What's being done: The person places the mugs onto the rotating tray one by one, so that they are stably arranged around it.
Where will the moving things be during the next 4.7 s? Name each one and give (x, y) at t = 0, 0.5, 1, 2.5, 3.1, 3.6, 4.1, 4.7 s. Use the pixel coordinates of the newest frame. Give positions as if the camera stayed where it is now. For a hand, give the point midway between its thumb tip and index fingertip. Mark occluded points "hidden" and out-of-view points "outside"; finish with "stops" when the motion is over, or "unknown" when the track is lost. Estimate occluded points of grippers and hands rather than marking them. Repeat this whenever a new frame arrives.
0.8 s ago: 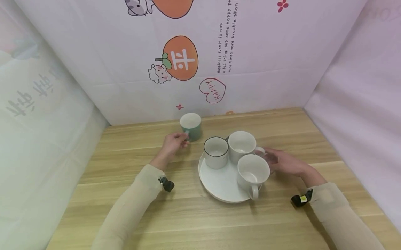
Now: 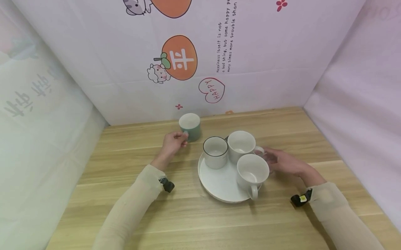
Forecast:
green mug with white interior: (190, 127) (190, 127) (190, 128) (185, 132) (184, 134) (184, 137) (186, 139) (195, 145)
left hand: (191, 135) (191, 135) (190, 136) (182, 143) (180, 147) (178, 150) (178, 153) (184, 161)

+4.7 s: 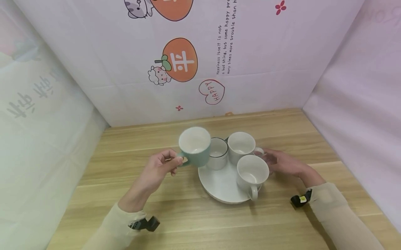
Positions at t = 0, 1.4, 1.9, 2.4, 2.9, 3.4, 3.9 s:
green mug with white interior: (195, 146) (218, 165) (221, 170) (222, 173) (222, 174) (222, 174) hidden
left hand: (185, 161) (206, 179) (208, 184) (209, 186) stops

